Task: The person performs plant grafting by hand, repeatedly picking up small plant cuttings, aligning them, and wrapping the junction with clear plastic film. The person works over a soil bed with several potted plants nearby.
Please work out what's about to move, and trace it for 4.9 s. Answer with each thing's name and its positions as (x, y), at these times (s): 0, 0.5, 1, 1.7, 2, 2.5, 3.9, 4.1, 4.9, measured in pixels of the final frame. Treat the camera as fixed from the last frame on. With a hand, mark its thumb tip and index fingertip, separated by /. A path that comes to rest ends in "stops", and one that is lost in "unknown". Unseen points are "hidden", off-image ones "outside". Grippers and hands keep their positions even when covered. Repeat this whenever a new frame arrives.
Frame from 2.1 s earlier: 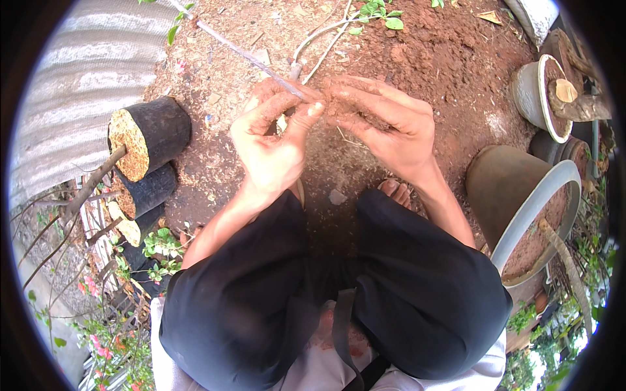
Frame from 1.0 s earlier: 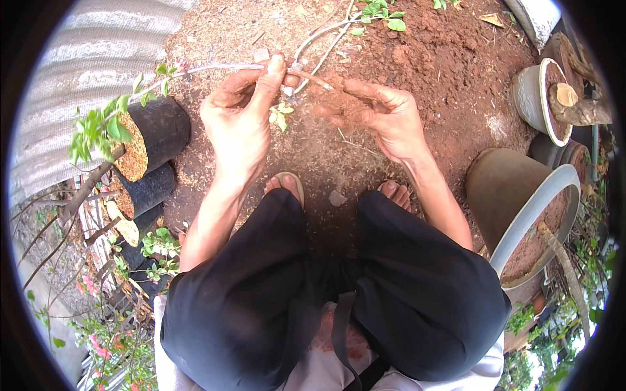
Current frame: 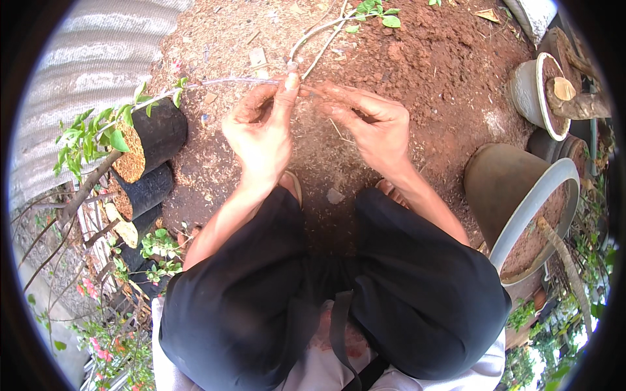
leafy plant cutting: (210, 82) (225, 65) (281, 28) (527, 80) (605, 240) hidden outside outside outside
clump of reddish mud: (325, 98) (333, 119) (369, 107) (513, 232) (538, 313) (557, 310) (520, 74) (474, 53) hidden
left hand: (293, 85)/(292, 84) (301, 91)/(302, 87) (332, 67)/(338, 61) (507, 129)/(513, 124) (573, 265)/(577, 254) unknown
right hand: (332, 112)/(326, 87) (345, 120)/(326, 98) (377, 102)/(362, 74) (491, 246)/(532, 212) (520, 315)/(559, 299) (528, 333)/(574, 297) (479, 92)/(532, 69) (461, 69)/(490, 44) (445, 78)/(393, 32)

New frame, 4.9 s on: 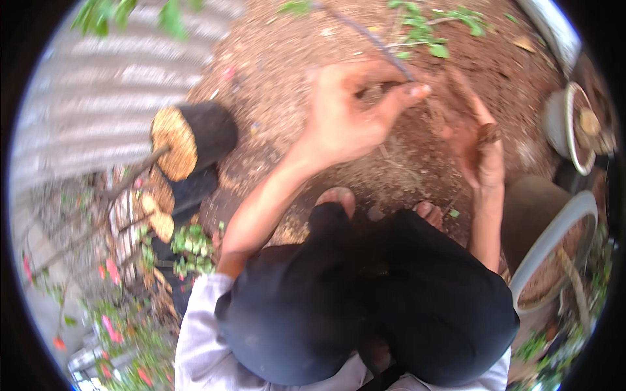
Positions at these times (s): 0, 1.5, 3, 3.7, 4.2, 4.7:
leafy plant cutting: (352, 23) (219, 292) hidden hidden hidden hidden
thin cutting with red flower: hidden hidden hidden hidden (383, 7) (281, 5)
left hand: (417, 92)/(414, 83) (236, 297)/(241, 298) (315, 141)/(311, 129) (368, 47)/(360, 41) (378, 37)/(374, 36) (304, 47)/(316, 42)
right hand: (492, 126)/(447, 72) (416, 142)/(411, 134) (448, 129)/(455, 112) (444, 150)/(453, 131) (443, 158)/(450, 141) (427, 154)/(433, 135)

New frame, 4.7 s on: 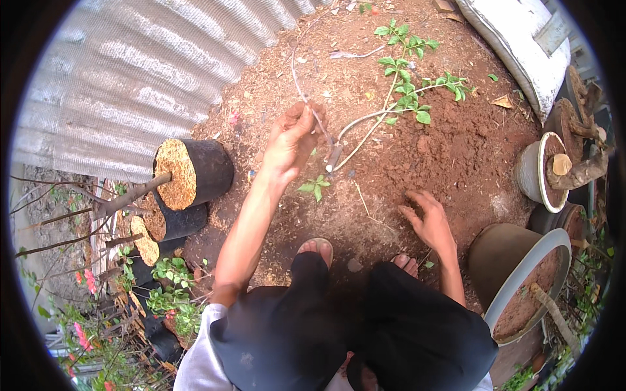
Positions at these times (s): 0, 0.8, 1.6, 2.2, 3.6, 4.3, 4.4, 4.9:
thin cutting with red flower: (293, 68) (288, 112) (287, 115) (286, 198) (300, 143) (308, 136) (308, 137) (301, 126)
clump of reddish mud: hidden hidden (405, 181) (407, 188) (403, 191) (396, 192) (397, 192) (390, 186)
left hand: (308, 111)/(318, 107) (348, 140)/(340, 124) (357, 154)/(352, 141) (373, 178)/(375, 169) (367, 164)/(364, 154) (376, 171)/(375, 159) (375, 171)/(374, 160) (365, 160)/(360, 152)
right hand: (405, 209)/(411, 193) (399, 190)/(400, 175) (410, 182)/(403, 173) (410, 192)/(407, 178) (402, 194)/(401, 174) (402, 195)/(397, 184) (402, 194)/(397, 183) (388, 196)/(396, 172)

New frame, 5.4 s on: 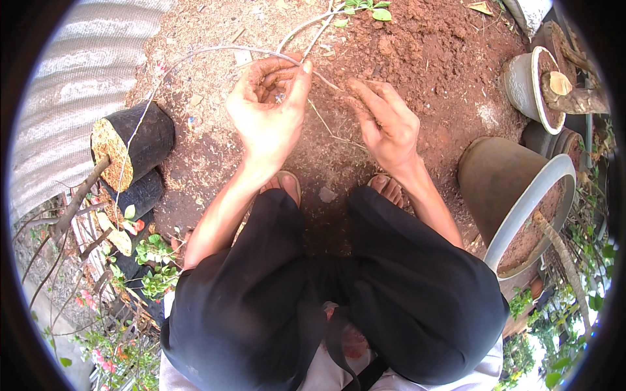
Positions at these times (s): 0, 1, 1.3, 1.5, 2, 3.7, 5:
thin cutting with red flower: (215, 48) (211, 47) (216, 61) (201, 59) (199, 61) (210, 52) (211, 50)
left hand: (304, 67)/(294, 61) (309, 70)/(303, 59) (315, 77)/(310, 64) (302, 70)/(295, 58) (294, 73)/(285, 63) (300, 78)/(293, 65) (300, 77)/(293, 64)
right hand: (358, 104)/(355, 80) (359, 95)/(351, 77) (349, 102)/(344, 81) (370, 85)/(368, 69) (410, 55)/(415, 40) (388, 83)/(388, 65) (390, 84)/(396, 70)

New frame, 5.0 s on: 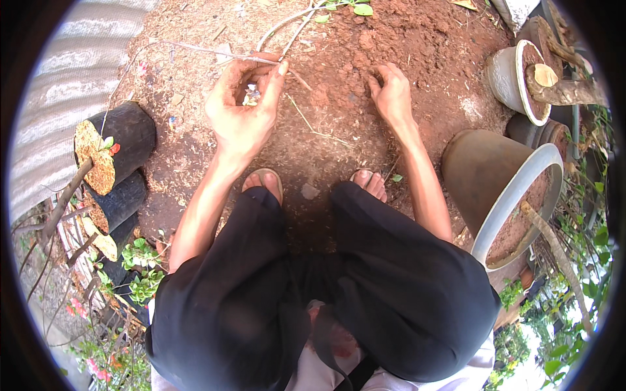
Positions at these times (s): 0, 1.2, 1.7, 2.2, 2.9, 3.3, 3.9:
thin cutting with red flower: (191, 47) (197, 58) (185, 77) (193, 56) (183, 64) (180, 71) (181, 62)
clump of reddish mud: hidden (334, 97) (331, 98) (330, 98) (323, 86) (320, 89) (321, 84)
right hand: (371, 79)/(377, 64) (347, 94)/(331, 80) (334, 104)/(328, 85) (355, 96)/(327, 69) (329, 101)/(330, 67) (313, 101)/(317, 70) (318, 99)/(318, 69)

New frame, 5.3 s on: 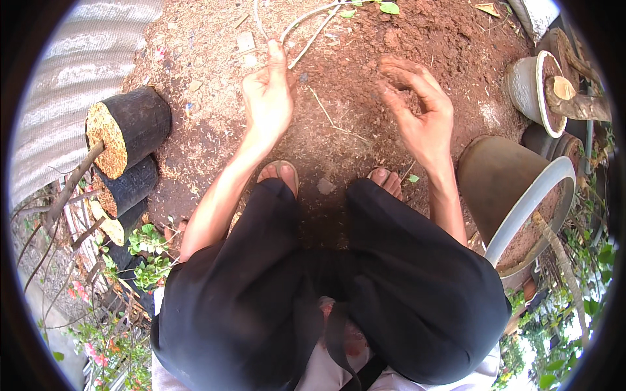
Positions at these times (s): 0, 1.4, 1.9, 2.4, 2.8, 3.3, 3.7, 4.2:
thin cutting with red flower: (256, 12) (243, 38) (230, 37) (235, 42) (238, 35) (236, 24) (236, 34) (242, 31)
clump of reddish mud: (391, 78) (337, 82) (351, 98) (335, 80) (334, 81) (353, 95) (350, 84) (353, 87)
left hand: (274, 46)/(277, 95) (325, 67)/(335, 68) (340, 85)/(346, 86) (332, 64)/(338, 64) (322, 63)/(335, 70) (344, 80)/(347, 81) (337, 70)/(352, 75) (344, 76)/(357, 77)
right hand: (381, 91)/(385, 71) (357, 113)/(345, 91) (366, 109)/(364, 87) (352, 108)/(345, 83) (353, 110)/(350, 88) (354, 109)/(359, 67) (359, 113)/(363, 61) (352, 113)/(363, 59)

